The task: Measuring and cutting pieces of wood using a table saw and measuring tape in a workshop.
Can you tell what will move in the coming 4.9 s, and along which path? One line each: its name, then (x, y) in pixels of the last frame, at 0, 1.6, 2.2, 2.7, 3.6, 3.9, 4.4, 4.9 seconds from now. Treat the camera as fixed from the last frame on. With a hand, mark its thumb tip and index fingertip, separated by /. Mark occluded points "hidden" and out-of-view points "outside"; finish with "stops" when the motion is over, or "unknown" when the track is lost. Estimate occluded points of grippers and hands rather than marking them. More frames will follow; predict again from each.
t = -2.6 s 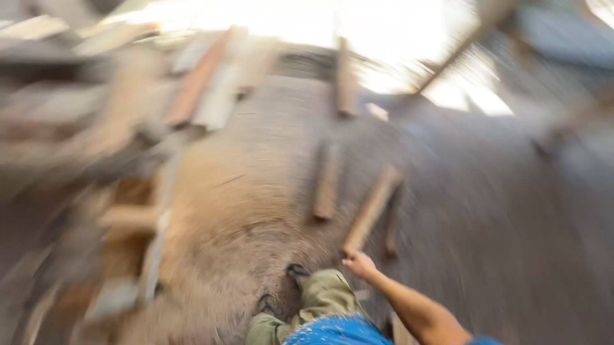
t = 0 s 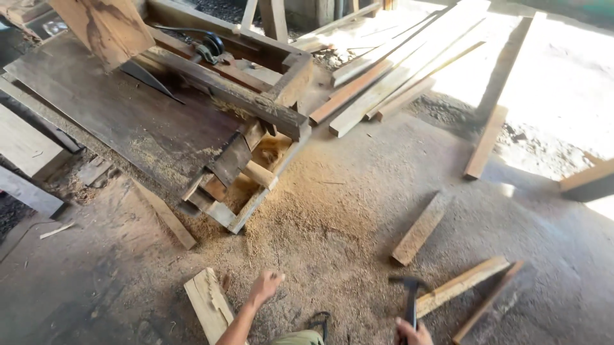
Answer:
black claw hammer: (411, 305) (314, 102) (203, 29) (201, 31) (204, 32) (204, 40) (217, 50) (223, 53)
long dark wooden saw fence: (221, 90) (197, 34) (188, 58) (183, 65) (188, 45) (186, 44) (190, 52) (190, 50)
left hand: (286, 275)/(284, 281) (266, 86)/(245, 92) (265, 121)/(257, 120) (267, 127)/(256, 131) (261, 96)/(250, 101) (258, 101)/(245, 104) stops
right hand: (396, 322)/(401, 322) (324, 112)/(326, 106) (212, 30)/(212, 28) (208, 37)/(208, 34) (204, 37)/(206, 36) (206, 49)/(207, 51) (219, 57)/(219, 55) (226, 59)/(224, 58)

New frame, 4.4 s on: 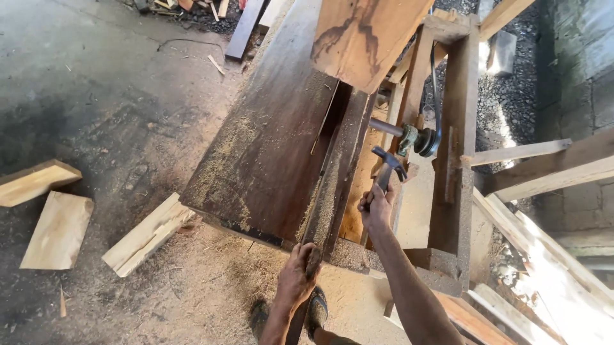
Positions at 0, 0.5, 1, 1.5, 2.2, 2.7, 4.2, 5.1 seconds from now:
black claw hammer: (384, 177) (380, 188) (370, 186) (383, 190) (365, 222) (355, 313) outside (313, 294)
long dark wooden saw fence: (341, 163) (340, 165) (338, 164) (339, 163) (338, 160) (337, 164) (336, 166) (332, 177)
left hand: (318, 267)/(314, 247) (317, 266)/(312, 245) (314, 266)/(307, 244) (315, 268)/(307, 245) (312, 268)/(306, 245) (312, 278)/(298, 241) (311, 281)/(295, 241) (294, 338)/(278, 294)
right hand: (372, 186)/(382, 180) (372, 196)/(377, 189) (367, 198)/(369, 192) (376, 200)/(385, 192) (359, 239)/(373, 229) (349, 336)/(363, 319) outside (319, 330)/(326, 288)

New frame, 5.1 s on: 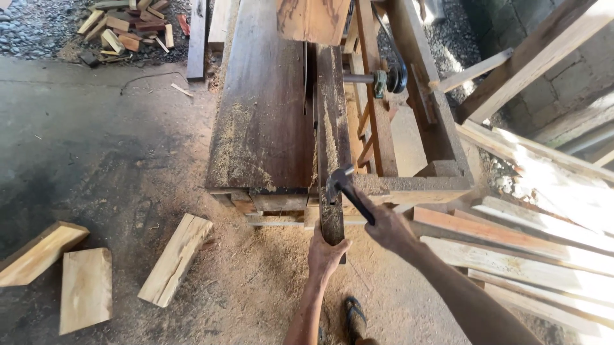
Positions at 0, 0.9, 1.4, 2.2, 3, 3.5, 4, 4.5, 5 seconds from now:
black claw hammer: (353, 196) (377, 154) (368, 156) (364, 174) (351, 198) (370, 274) (388, 344) (360, 328) outside
left hand: (350, 241)/(322, 217) (351, 245)/(320, 219) (349, 246)/(323, 219) (353, 247)/(322, 221) (340, 244)/(317, 232) outside/(280, 329) outside outside outside
right hand: (368, 222)/(361, 187) (382, 182)/(400, 157) (376, 194)/(373, 157) (368, 200)/(366, 167) (369, 229)/(360, 197) unknown

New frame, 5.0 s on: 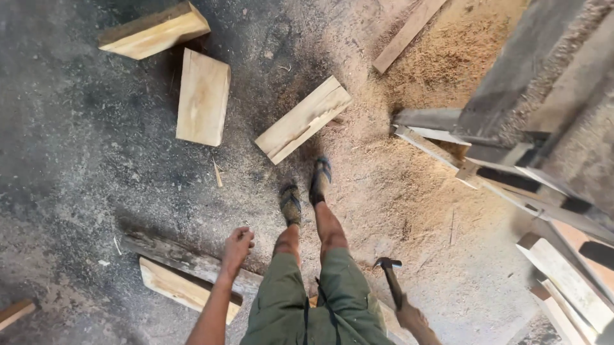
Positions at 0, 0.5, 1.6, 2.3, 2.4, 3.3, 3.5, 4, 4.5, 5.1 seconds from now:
black claw hammer: (392, 283) hidden (351, 255) stops
pale wood slab with black-stained edge: (303, 120) (303, 120) (319, 148) (528, 230) (564, 231) outside outside outside outside outside
left hand: (253, 232)/(250, 229) (264, 184)/(270, 190) unknown
right hand: (395, 307)/(402, 297) (350, 129)/(356, 128) (428, 137)/(425, 127) outside/(586, 219) outside/(585, 227) (574, 337)/(553, 316) (590, 329)/(564, 304) outside/(592, 305) (613, 319)/(585, 292) outside

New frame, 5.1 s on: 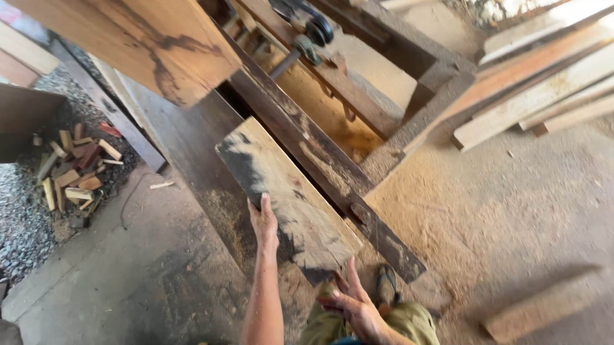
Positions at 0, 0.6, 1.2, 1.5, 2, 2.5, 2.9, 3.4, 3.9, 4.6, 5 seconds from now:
pale wood slab with black-stained edge: (288, 198) (283, 190) (281, 190) (282, 189) (279, 187) (276, 184) (276, 182) (275, 182) (273, 179) stops
left hand: (266, 196)/(250, 196) (262, 190)/(247, 191) (260, 187)/(244, 188) (259, 185)/(243, 188) (257, 183)/(242, 185) (255, 180)/(239, 183) (254, 178)/(238, 181) (253, 177)/(237, 180) (252, 175)/(236, 178) stops
right hand: (338, 292)/(350, 260) (333, 286)/(348, 255) (328, 280)/(344, 251) (327, 274)/(344, 250) (325, 272)/(341, 248) (323, 269)/(339, 244) (320, 267)/(337, 241) (319, 266)/(336, 238) (318, 263)/(334, 236) (313, 256)/(331, 231) (316, 255)/(330, 230)

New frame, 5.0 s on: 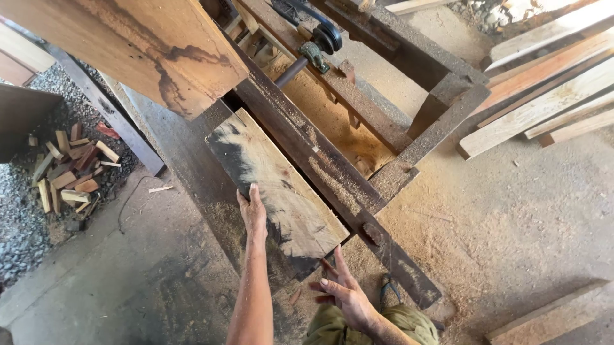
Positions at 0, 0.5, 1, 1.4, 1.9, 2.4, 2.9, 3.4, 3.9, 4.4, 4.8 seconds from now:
pale wood slab with black-stained edge: (276, 191) (275, 190) (273, 185) (270, 183) (268, 180) (265, 171) (261, 172) (260, 173) (259, 169) (256, 165) (258, 162)
left hand: (255, 187)/(237, 190) (297, 234)/(270, 234) (295, 229)/(269, 232) (292, 226)/(267, 230) (291, 224)/(265, 227) (290, 221)/(266, 224) (289, 217)/(262, 223) (286, 215)/(261, 217) (284, 210)/(258, 215) (283, 207)/(257, 213) (280, 206)/(254, 211)
right hand: (325, 278)/(339, 249) (323, 277)/(339, 244) (320, 273)/(337, 240) (317, 269)/(334, 237) (314, 267)/(332, 235) (349, 225)/(344, 206) (335, 219)/(323, 208) (333, 219)/(320, 205) (329, 216)/(316, 200) (328, 211)/(313, 196) (326, 209)/(312, 195)

